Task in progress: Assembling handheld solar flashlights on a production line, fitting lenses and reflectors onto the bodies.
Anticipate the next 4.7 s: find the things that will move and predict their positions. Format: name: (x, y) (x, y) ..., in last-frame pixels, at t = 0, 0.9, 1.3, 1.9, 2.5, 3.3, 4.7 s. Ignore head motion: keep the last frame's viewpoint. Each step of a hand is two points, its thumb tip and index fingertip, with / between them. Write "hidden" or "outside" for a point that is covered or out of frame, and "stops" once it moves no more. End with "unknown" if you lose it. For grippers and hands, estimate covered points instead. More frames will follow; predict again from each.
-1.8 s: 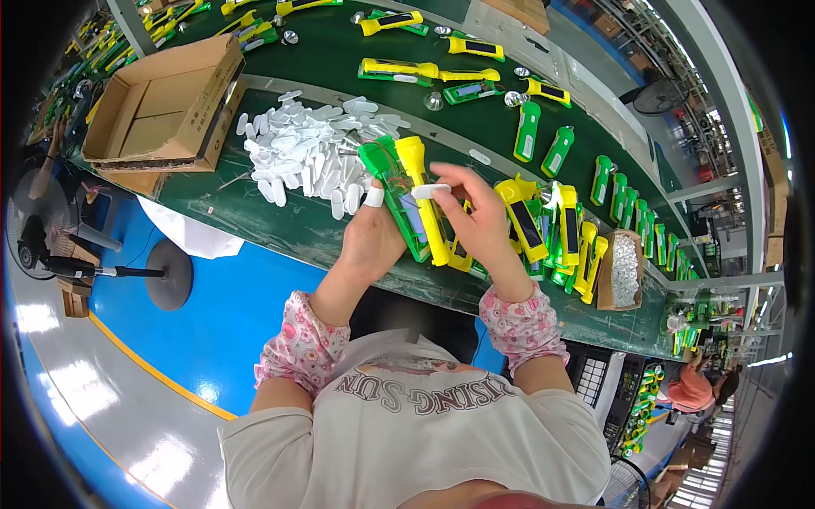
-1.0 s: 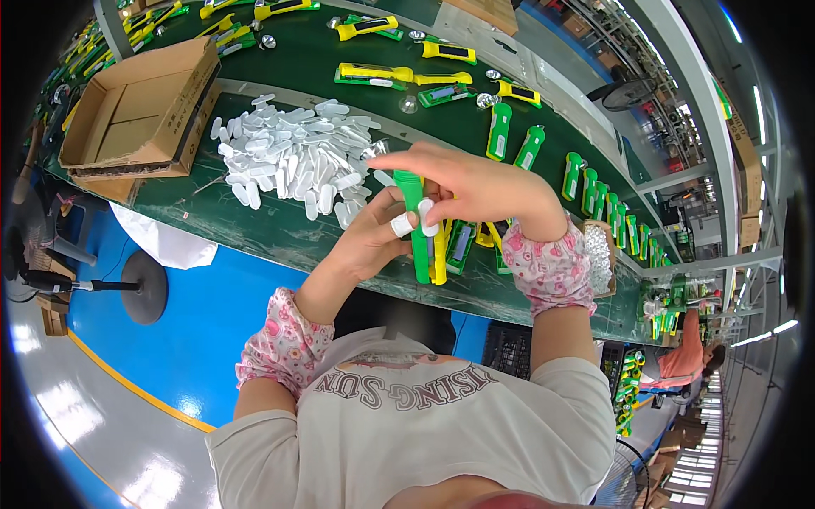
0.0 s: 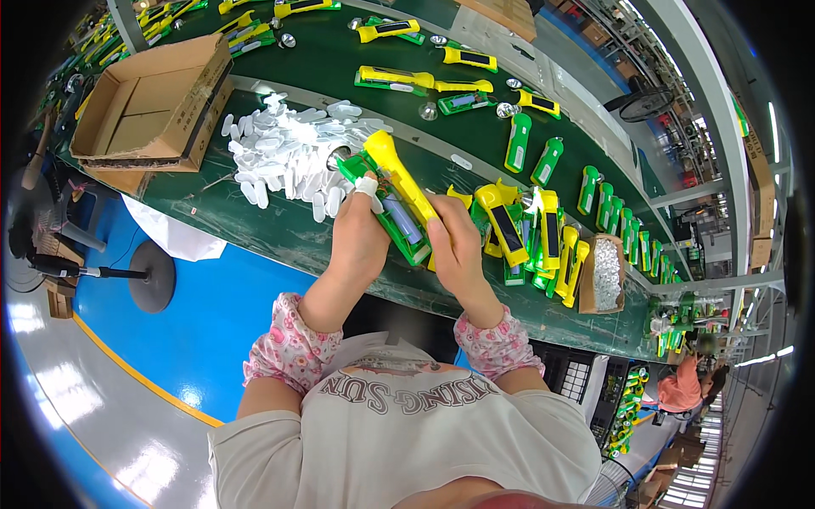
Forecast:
green and yellow solar flashlight: (395, 201) (406, 238) (406, 233) (409, 231) (411, 221) (406, 214) (405, 218)
left hand: (364, 181)/(384, 171) (397, 213)/(415, 192) (404, 223)/(403, 191) (385, 204)/(394, 191) (387, 203)/(396, 193) (398, 207)/(400, 192) (395, 206)/(398, 194)
right hand: (432, 222)/(425, 197) (438, 234)/(438, 216) (437, 235)/(441, 224) (416, 274)/(439, 234) (432, 249)/(433, 210) (439, 234)/(432, 204) (438, 236)/(432, 212)

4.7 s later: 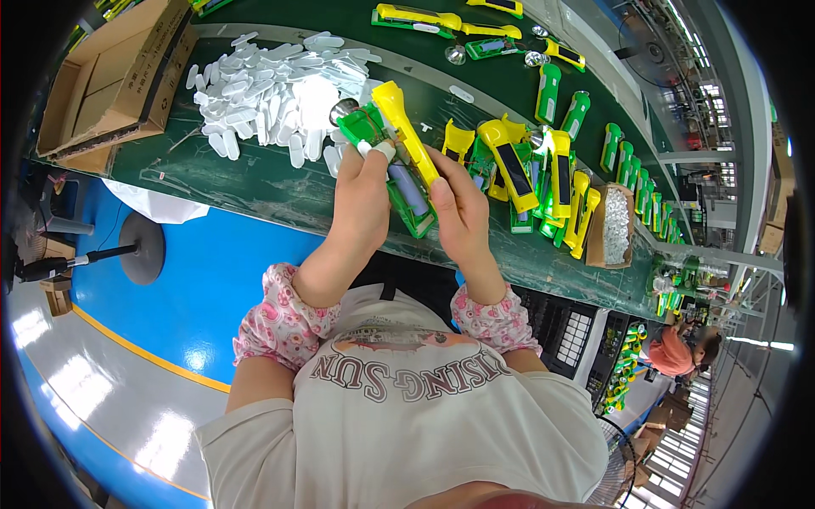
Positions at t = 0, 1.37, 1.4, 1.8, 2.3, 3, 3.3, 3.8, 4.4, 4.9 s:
green and yellow solar flashlight: (397, 159) (409, 153) (409, 154) (413, 157) (405, 153) (297, 137) (327, 137) (410, 149) (456, 123) outside
left hand: (385, 145)/(387, 131) (438, 168)/(408, 138) (439, 169)/(409, 137) (451, 181)/(413, 138) (437, 165)/(411, 140) (290, 115)/(306, 124) (301, 114)/(340, 119) (394, 151)/(390, 122) (406, 111)/(408, 103) (366, 6)/(361, 3)
right hand: (438, 181)/(430, 151) (425, 202)/(433, 161) (426, 202)/(434, 162) (433, 210)/(441, 172) (426, 208)/(430, 169) (423, 131)/(416, 119) (418, 132)/(417, 126) (417, 154)/(417, 142) (434, 109)/(451, 101) (583, 72)/(587, 58)

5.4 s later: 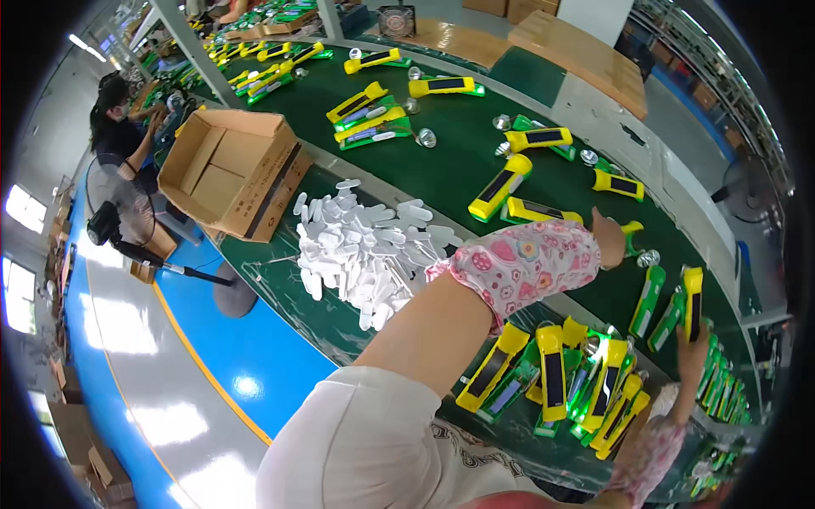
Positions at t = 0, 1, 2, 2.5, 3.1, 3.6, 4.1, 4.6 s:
green and yellow solar flashlight: (621, 238) (490, 365) (361, 352) (424, 361) (441, 398) (445, 375) (455, 368) (424, 357)
green and yellow solar flashlight: (691, 303) (627, 390) stops
white oval plastic lens: hidden hidden (444, 316) (443, 383) (443, 387) (419, 355) hidden hidden
left hand: (603, 258)/(600, 234) (451, 356)/(466, 323) (344, 321)/(384, 327) (402, 316)/(445, 326) (430, 357)/(473, 353) (408, 350)/(452, 331) (442, 348)/(459, 347) (420, 334)/(436, 328)
right hand: (679, 322)/(692, 314) (486, 364)/(505, 338) (449, 322)/(453, 317) (457, 386)/(447, 379) (446, 393)/(451, 337) (436, 402)/(494, 363) (481, 396)/(487, 364) (437, 399)/(452, 365)

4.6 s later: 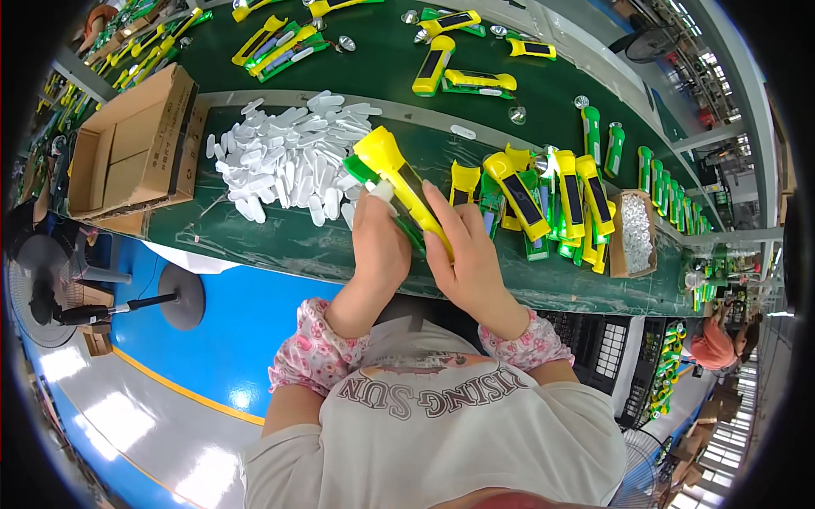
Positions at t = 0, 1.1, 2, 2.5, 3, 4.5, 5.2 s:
green and yellow solar flashlight: (401, 193) (364, 181) (456, 222) (454, 244) (546, 101) (580, 126) (580, 126)
green and yellow solar flashlight: (479, 84) (479, 84) (479, 84) (479, 84) (479, 84) (424, 185) (315, 185)
left hand: (385, 182)/(397, 172) (348, 155)/(371, 166) (457, 223)/(453, 192) (467, 248)/(460, 220) (563, 89)/(557, 90) (455, 182)/(432, 167) (284, 159)/(334, 151)
right hand: (432, 239)/(432, 190) (625, 251)/(628, 248) (482, 222)/(486, 213) (471, 244)/(495, 225) (533, 475)/(533, 477) (490, 145)/(472, 144) (383, 167)/(388, 156)

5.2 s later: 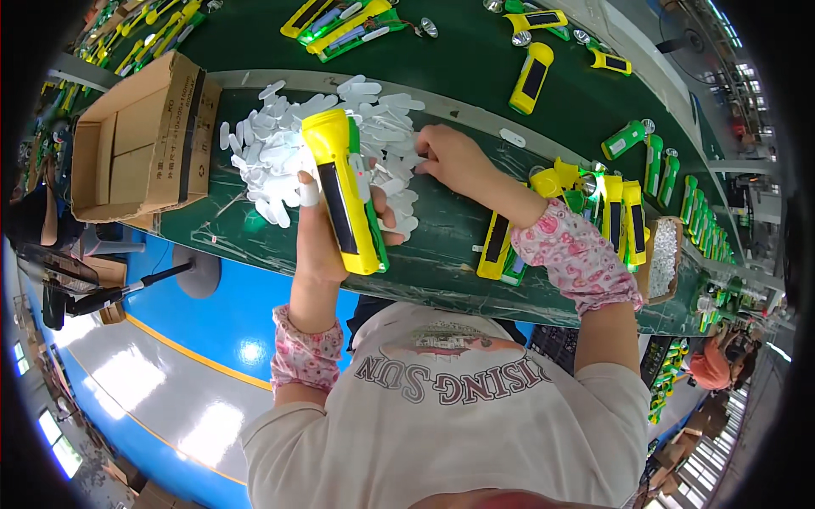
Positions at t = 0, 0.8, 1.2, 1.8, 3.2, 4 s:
green and yellow solar flashlight: (346, 191) (506, 198) (518, 207) (502, 181) (478, 187) (450, 158)
white oval plastic lens: (415, 162) (517, 194) (533, 209) hidden hidden hidden
left hand: (314, 175)/(371, 163) (487, 190)/(500, 155) (509, 215)/(498, 166) (487, 177)/(485, 157) (464, 153)/(466, 145) (421, 127)/(455, 138)
right hand: (422, 169)/(428, 157) (524, 206)/(525, 185) (537, 217)/(539, 194) (535, 217)/(536, 172) (490, 232)/(495, 181) (648, 264)/(651, 260)

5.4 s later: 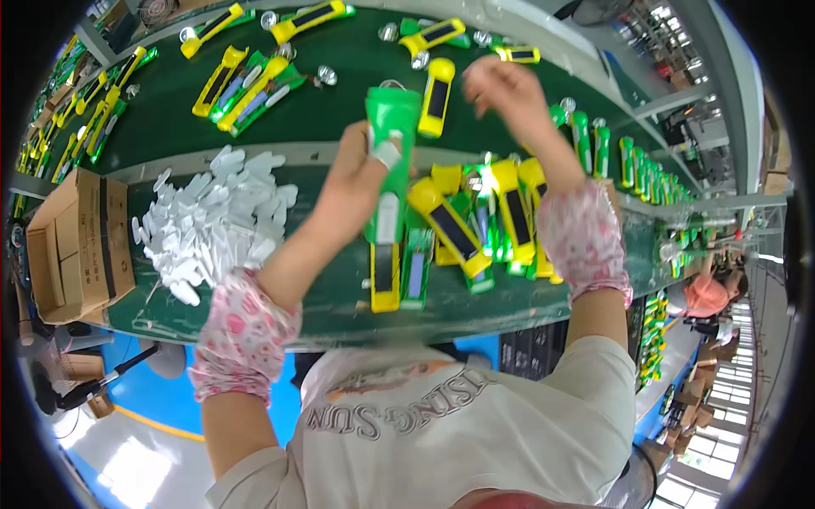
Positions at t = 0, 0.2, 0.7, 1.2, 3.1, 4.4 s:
green and yellow solar flashlight: (388, 163) (393, 89) (395, 68) (310, 146) stops
green and yellow solar flashlight: (517, 53) (517, 53) (529, 50) (283, 256) (277, 245) (286, 242)
left hand: (391, 143)/(393, 135) (399, 82)/(397, 78) (417, 113)/(401, 82) (301, 222)/(332, 192) (269, 219)/(293, 187) (300, 211)/(309, 195)
right hand: (474, 75)/(469, 73) (556, 60)/(553, 38) (537, 79)/(543, 56) (345, 266)/(333, 188) (353, 273)/(348, 205) (353, 270)/(327, 225)

